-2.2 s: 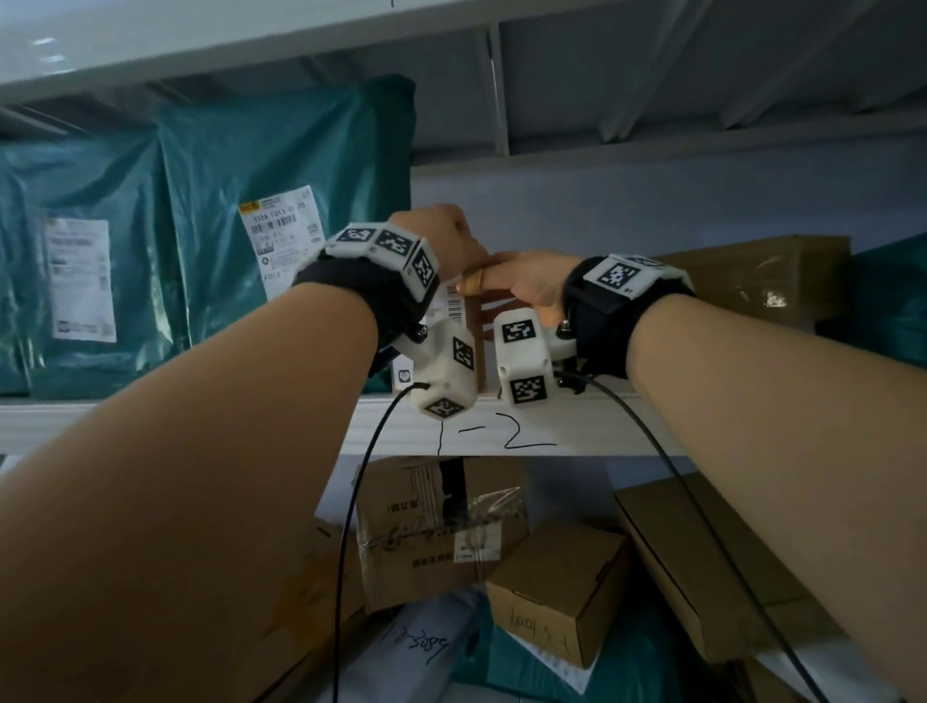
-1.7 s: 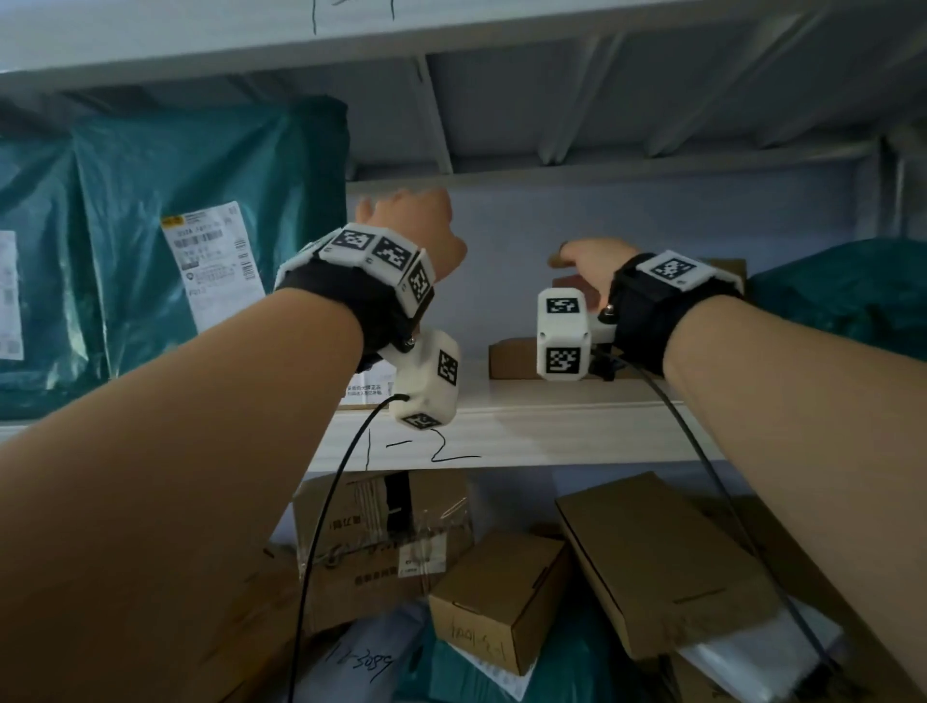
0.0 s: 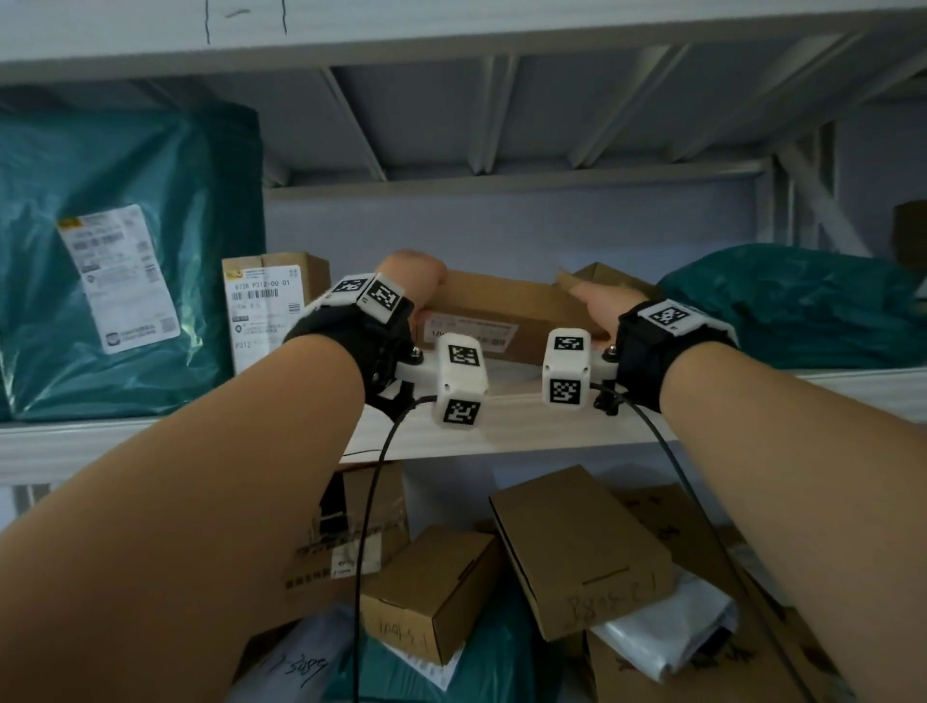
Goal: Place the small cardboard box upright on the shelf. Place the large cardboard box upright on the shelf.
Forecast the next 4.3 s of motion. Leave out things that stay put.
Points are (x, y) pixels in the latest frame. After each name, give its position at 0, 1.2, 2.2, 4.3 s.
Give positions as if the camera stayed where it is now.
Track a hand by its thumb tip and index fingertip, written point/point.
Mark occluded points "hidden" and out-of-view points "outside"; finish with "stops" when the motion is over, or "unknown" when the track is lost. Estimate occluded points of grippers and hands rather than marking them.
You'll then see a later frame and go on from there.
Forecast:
wide cardboard box labelled 12V4A-5525: (504, 319) (433, 333) (429, 334) (364, 325)
tall cardboard box with white label: (614, 281) hidden hidden (617, 313)
left hand: (440, 289)/(434, 276) (294, 225)/(301, 222) (296, 240)/(305, 246) (606, 310)/(576, 309)
right hand: (554, 275)/(581, 299) (493, 298)/(520, 279) (505, 315)/(512, 296) (636, 302)/(625, 307)

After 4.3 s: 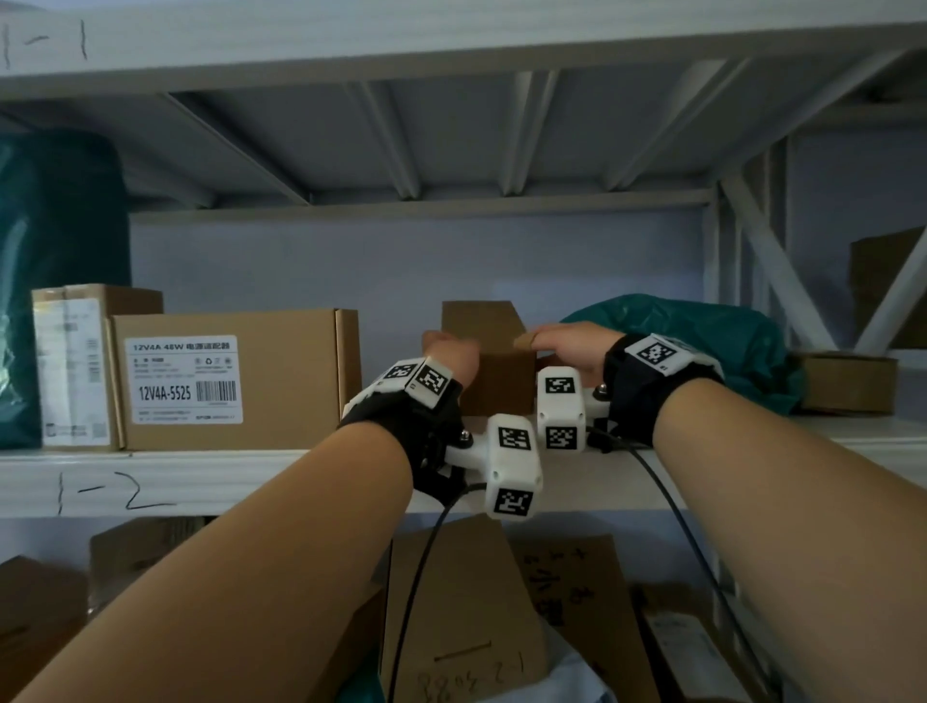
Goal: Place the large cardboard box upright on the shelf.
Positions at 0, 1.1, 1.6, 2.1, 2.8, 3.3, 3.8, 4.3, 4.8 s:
tall cardboard box with white label: (488, 355) (467, 317) (451, 309) (487, 287) (482, 229) (484, 318) (436, 320) (418, 321) (410, 322)
left hand: (476, 351)/(458, 347) (446, 264)/(428, 198) (411, 276)/(414, 233) (414, 263)/(395, 205) (422, 192)/(345, 192) (429, 255)/(414, 211) (375, 282)/(355, 295) (385, 342)/(339, 328) (386, 341)/(337, 283)
right hand: (515, 344)/(514, 346) (504, 266)/(522, 234) (487, 257)/(514, 237) (529, 246)/(596, 242) (567, 246)/(587, 279) (490, 344)/(519, 297) (442, 356)/(492, 300) (433, 371)/(465, 335) (428, 379)/(450, 335)

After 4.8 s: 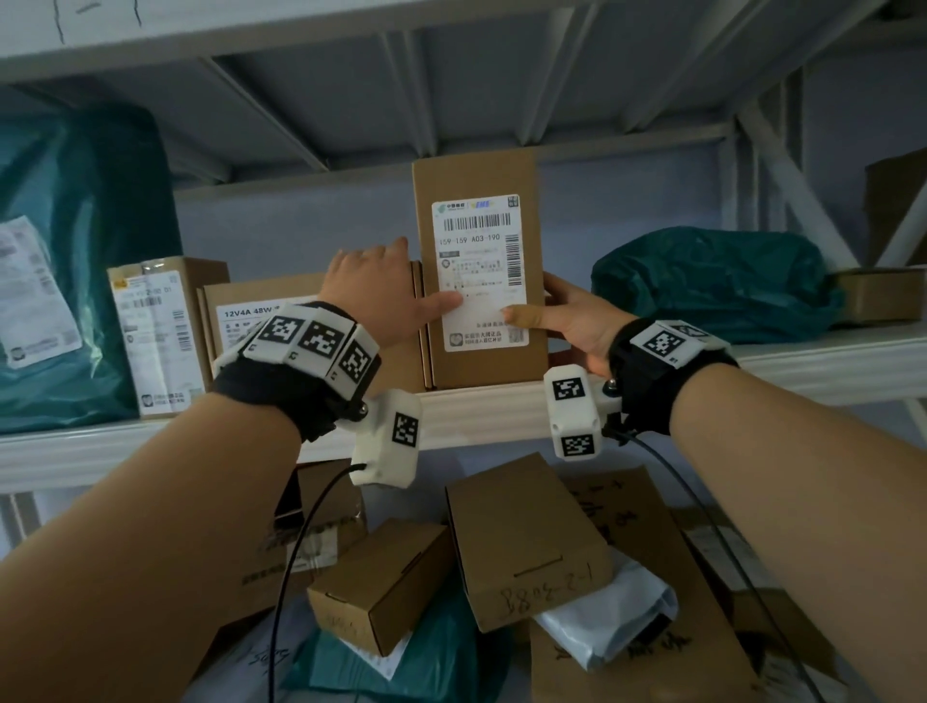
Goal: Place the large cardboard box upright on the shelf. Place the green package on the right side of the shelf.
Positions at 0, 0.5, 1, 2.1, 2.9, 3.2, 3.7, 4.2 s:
small green plastic package: (714, 286) (714, 286) (714, 286) (714, 286) (702, 289) (694, 294) (703, 294) (726, 246)
left hand: (459, 290)/(399, 240) (459, 366)/(465, 343) (464, 425)/(473, 397) (455, 421)/(468, 393) (689, 273)/(647, 273) (669, 278)/(624, 280) (627, 296)/(604, 298) (608, 228)/(584, 211)
right hand: (500, 323)/(507, 283) (490, 313)/(544, 259) (498, 306)/(526, 271) (525, 262)/(543, 261) (750, 260)/(751, 221) (747, 276)/(746, 250) (780, 273)/(780, 257) (893, 135)/(843, 178)

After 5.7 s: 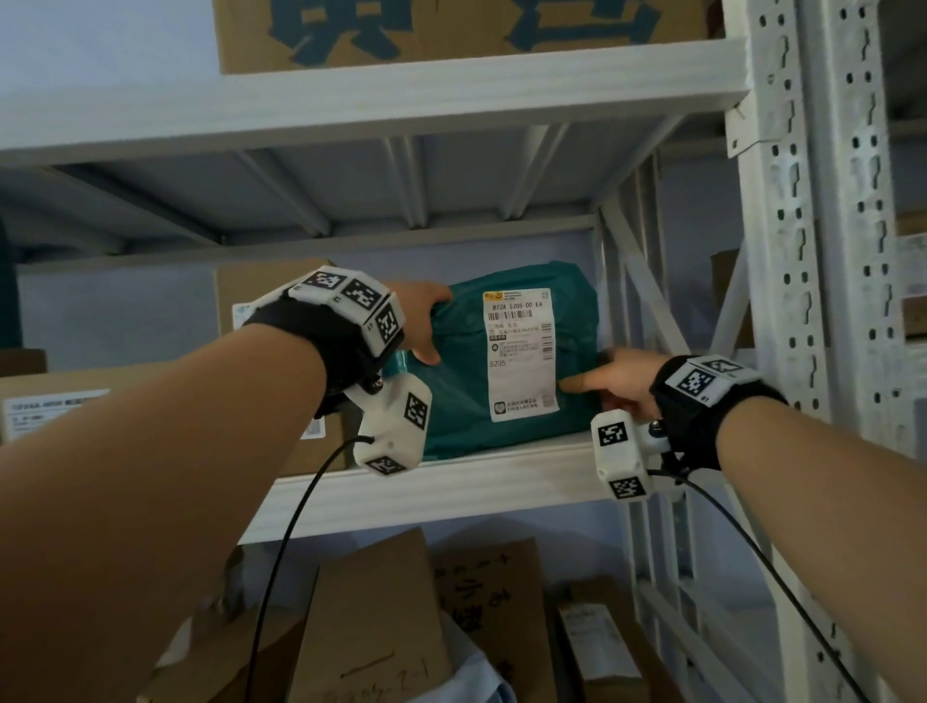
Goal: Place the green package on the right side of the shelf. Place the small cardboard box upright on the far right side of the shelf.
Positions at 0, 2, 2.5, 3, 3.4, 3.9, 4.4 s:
small green plastic package: (500, 362) (460, 344) stops
small flat cardboard box with shipping label: hidden (692, 378) (684, 370) (689, 326) (717, 308) (697, 357) (644, 361)
left hand: (440, 357)/(449, 303) (673, 382)/(665, 388) (670, 390)/(660, 397) (660, 342)/(632, 315) (694, 301)/(665, 243) (658, 307)/(646, 301) (598, 306)/(617, 281)

